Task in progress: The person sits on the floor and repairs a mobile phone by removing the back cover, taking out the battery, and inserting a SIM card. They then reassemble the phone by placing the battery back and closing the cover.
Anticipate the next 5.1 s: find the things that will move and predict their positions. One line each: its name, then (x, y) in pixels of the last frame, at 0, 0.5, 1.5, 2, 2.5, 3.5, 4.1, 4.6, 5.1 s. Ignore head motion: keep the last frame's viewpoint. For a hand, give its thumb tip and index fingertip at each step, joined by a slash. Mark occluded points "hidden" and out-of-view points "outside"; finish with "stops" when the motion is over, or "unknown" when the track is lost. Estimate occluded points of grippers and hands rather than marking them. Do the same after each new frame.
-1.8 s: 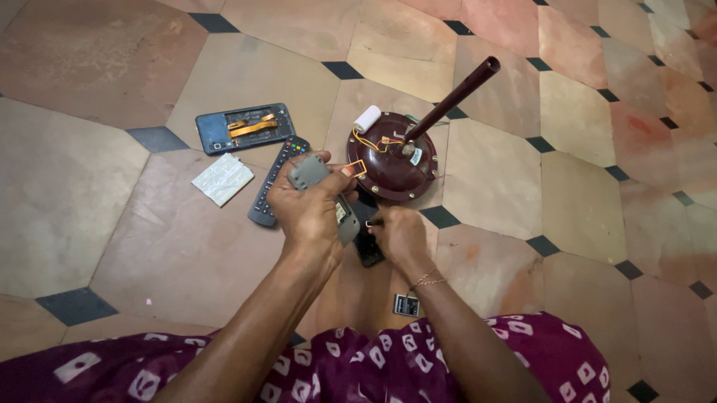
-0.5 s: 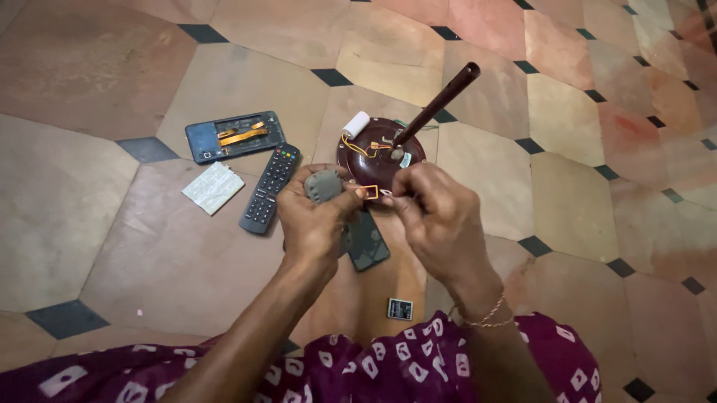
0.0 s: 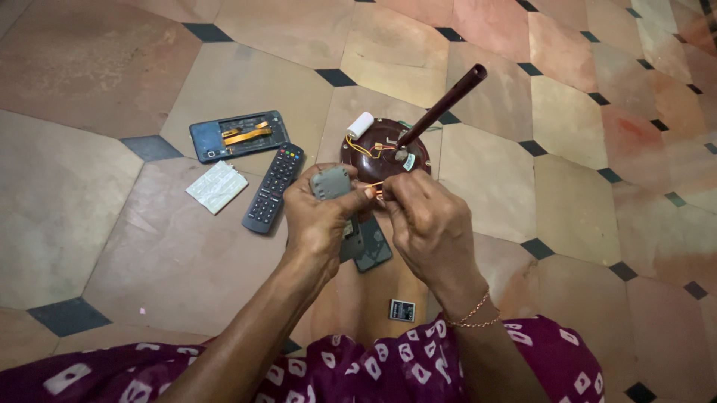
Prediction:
yellow SIM adapter frame: (373, 189) (367, 187) (359, 185) (360, 184) (363, 187) (369, 185) (374, 186) stops
small white SIM card: (397, 189) (406, 186) (404, 184) (411, 180) (399, 189) (391, 189) (382, 192) (388, 185) (384, 187)
left hand: (369, 192)/(353, 172) (361, 189)/(345, 167) (353, 186)/(337, 168) (354, 187)/(338, 168) (358, 187)/(340, 169) (364, 186)/(347, 167) (372, 188)/(354, 167) (366, 186)/(350, 166) (377, 191)/(356, 165)
right hand: (388, 198)/(391, 190) (411, 186)/(405, 170) (414, 191)/(406, 173) (416, 185)/(406, 173) (406, 191)/(401, 169) (399, 189)/(396, 168) (386, 188)/(385, 177) (396, 184)/(393, 173) (394, 184)/(388, 175)

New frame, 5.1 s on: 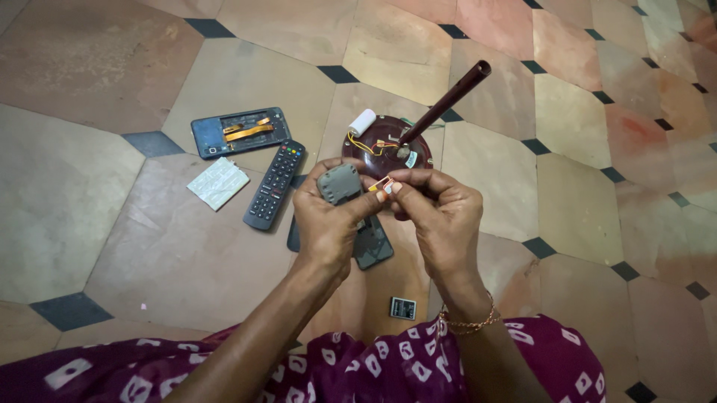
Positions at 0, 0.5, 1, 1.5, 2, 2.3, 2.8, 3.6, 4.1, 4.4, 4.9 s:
grey mobile phone: (344, 196) (341, 191) (341, 189) (341, 194) (345, 192) (345, 193) (346, 194) (345, 198) (363, 206) (359, 199) (357, 194)
yellow SIM adapter frame: (380, 186) (373, 187) (376, 188) (381, 185) (385, 186) (382, 186) (384, 192) (380, 199) (414, 180) (394, 190) (378, 192)
small white SIM card: (389, 187) (383, 191) (385, 191) (396, 184) (390, 186) (387, 185) (387, 192) (406, 185) (416, 181) (396, 192) (380, 193)
left hand: (382, 191)/(361, 164) (378, 187)/(347, 165) (378, 186)/(344, 167) (377, 187)/(356, 164) (381, 188)/(362, 166) (381, 189)/(361, 166) (384, 191)/(358, 168) (378, 195)/(344, 188) (313, 155)/(354, 157) (297, 155)/(348, 152) (311, 165)/(344, 147)
right hand: (399, 184)/(393, 175) (388, 189)/(386, 178) (392, 188)/(389, 181) (404, 180)/(401, 176) (401, 182)/(396, 174) (397, 183)/(392, 175) (395, 188)/(393, 183) (391, 197)/(385, 202) (424, 178)/(419, 179) (405, 188)/(406, 183) (392, 194)/(387, 188)

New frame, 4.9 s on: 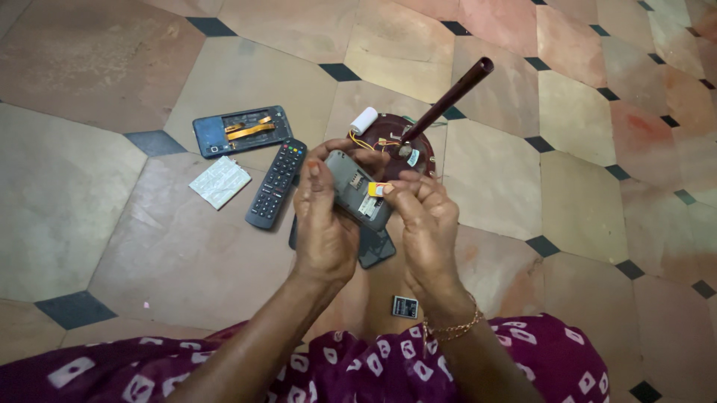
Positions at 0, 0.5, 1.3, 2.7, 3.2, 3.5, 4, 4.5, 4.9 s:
grey mobile phone: (357, 191) (361, 193) (370, 199) (376, 210) (376, 210) (376, 211) (376, 213) (332, 186) (272, 207)
yellow SIM adapter frame: (379, 189) (373, 189) (374, 189) (379, 206) (378, 204) (377, 202) (375, 203) (324, 174) (265, 194)
small white SIM card: (381, 190) (375, 190) hidden hidden (381, 209) (378, 205) (377, 206) (327, 177) (269, 196)
black Samsung battery: (404, 307) (404, 307) (404, 307) (404, 307) (404, 307) (404, 307) (404, 307) (404, 307) (387, 284)
left hand: (312, 162)/(345, 144) (344, 183)/(364, 158) (358, 190)/(373, 163) (322, 170)/(364, 162) (319, 167)/(363, 159) (322, 169)/(364, 164) (327, 168)/(366, 164) (278, 140)/(303, 148) (180, 162)/(268, 163)
right hand: (393, 191)/(388, 185) (388, 192)/(380, 188) (390, 191)/(380, 186) (378, 194)/(399, 159) (392, 210)/(403, 170) (383, 212)/(401, 172) (382, 214)/(399, 168) (425, 226)/(433, 212) (400, 314)/(403, 300)

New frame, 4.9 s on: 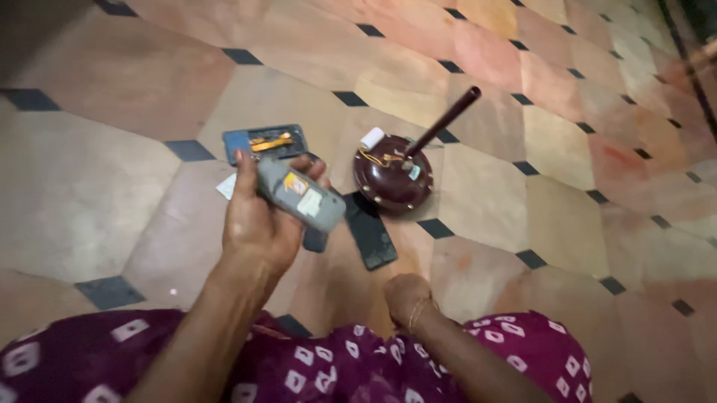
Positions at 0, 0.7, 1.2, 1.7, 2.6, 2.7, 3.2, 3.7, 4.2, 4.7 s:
grey mobile phone: (300, 195) (317, 218) (321, 212) (325, 212) (330, 218) (331, 218) (333, 219) (335, 221) (333, 224) (339, 229)
yellow SIM adapter frame: (296, 184) (315, 208) (321, 206) (325, 206) (332, 206) (332, 206) (334, 203) hidden hidden hidden
small white SIM card: (299, 186) (317, 211) (323, 207) (327, 207) hidden hidden hidden hidden hidden hidden
black Samsung battery: (392, 266) (367, 229) (361, 214) (366, 208) (342, 213) (339, 215) (337, 218) (337, 220) (331, 219) (340, 233)
left hand: (234, 153)/(300, 159) (263, 184)/(300, 183) (272, 180)/(309, 177) (279, 181)/(315, 178) (272, 180)/(324, 177) (274, 181)/(325, 178) (280, 179)/(330, 178) (286, 182)/(338, 182) (291, 184)/(334, 185) (299, 187)/(344, 192)
right hand: (397, 314)/(400, 302) (370, 238)/(365, 212) (369, 230)/(369, 194) (375, 220)/(379, 190) (357, 232)/(346, 205) (357, 233)/(342, 206) (348, 247)/(339, 211) (343, 246)/(339, 216) (338, 246)/(338, 219) (345, 249)/(346, 235)

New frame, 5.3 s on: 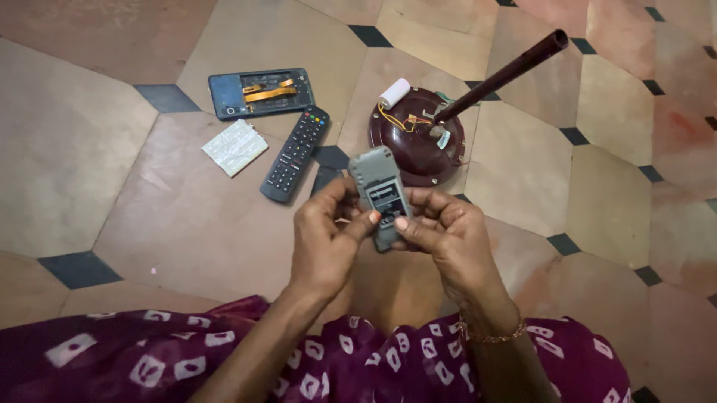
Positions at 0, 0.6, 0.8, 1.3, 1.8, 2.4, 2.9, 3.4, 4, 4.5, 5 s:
grey mobile phone: (382, 198) (382, 200) (383, 192) (394, 197) (396, 200) (324, 160) (322, 170) (326, 167) (317, 165) (323, 170) (373, 228)
black Samsung battery: (387, 205) (386, 209) (385, 198) (397, 208) (398, 210) (330, 164) (324, 172) (330, 172) (322, 169) (327, 175) (375, 228)
black phone back cover: (325, 182) (325, 182) (325, 182) (325, 182) (325, 182) hidden hidden hidden (344, 223) (395, 188) (389, 236)
left hand: (374, 217)/(374, 195) (376, 218)/(375, 194) (378, 207)/(376, 184) (384, 215)/(381, 197) (386, 217)/(380, 201) (312, 142)/(324, 116) (313, 146)/(329, 128) (279, 135)/(322, 123) (252, 138)/(315, 122) (271, 134)/(325, 132) (351, 168)/(412, 197)
right hand: (400, 218)/(394, 195) (403, 214)/(400, 198) (400, 202)/(395, 188) (410, 201)/(402, 203) (410, 200)/(407, 208) (412, 185)/(401, 180) (310, 257)/(309, 207) (319, 258)/(327, 240) (344, 225)/(357, 198) (430, 199)/(411, 161) (393, 212)/(380, 171)

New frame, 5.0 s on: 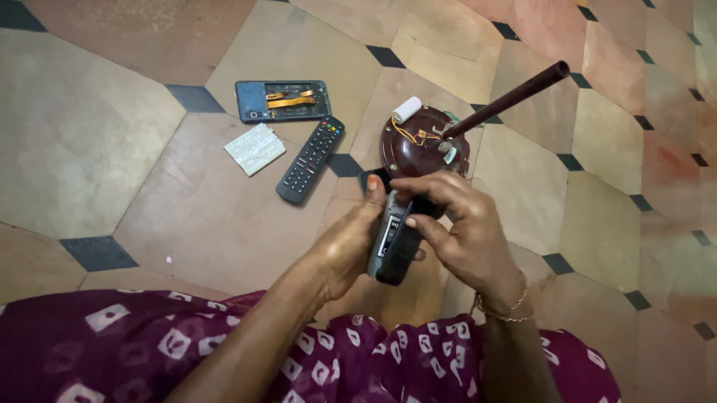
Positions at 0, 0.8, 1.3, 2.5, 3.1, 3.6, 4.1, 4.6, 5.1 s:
grey mobile phone: (387, 235) (401, 208) (426, 182) (378, 199) hidden hidden hidden hidden hidden
black phone back cover: (404, 241) (409, 212) (431, 191) (378, 203) hidden hidden hidden hidden hidden
black remote control: (310, 160) (310, 160) (310, 160) (310, 160) (310, 160) (310, 160) (320, 159) (335, 177) (342, 200)
flat white battery pack: (254, 149) (254, 149) (254, 149) (254, 149) (254, 149) (254, 149) (254, 149) (280, 197) (296, 197)
left hand: (371, 177)/(424, 209) (387, 234)/(389, 169) (402, 203)/(399, 177) (363, 196)/(356, 160) (203, 82)/(184, 45) (204, 87)/(204, 65) (200, 96)/(208, 82) (209, 106)/(214, 92) (209, 109)/(211, 95)
right hand: (408, 220)/(399, 181) (422, 196)/(414, 178) (477, 173)/(466, 163) (413, 188)/(401, 181) (256, 239)/(247, 231) (239, 216)/(241, 202) (245, 159)/(271, 130) (291, 209)/(303, 178) (301, 132)/(305, 85)

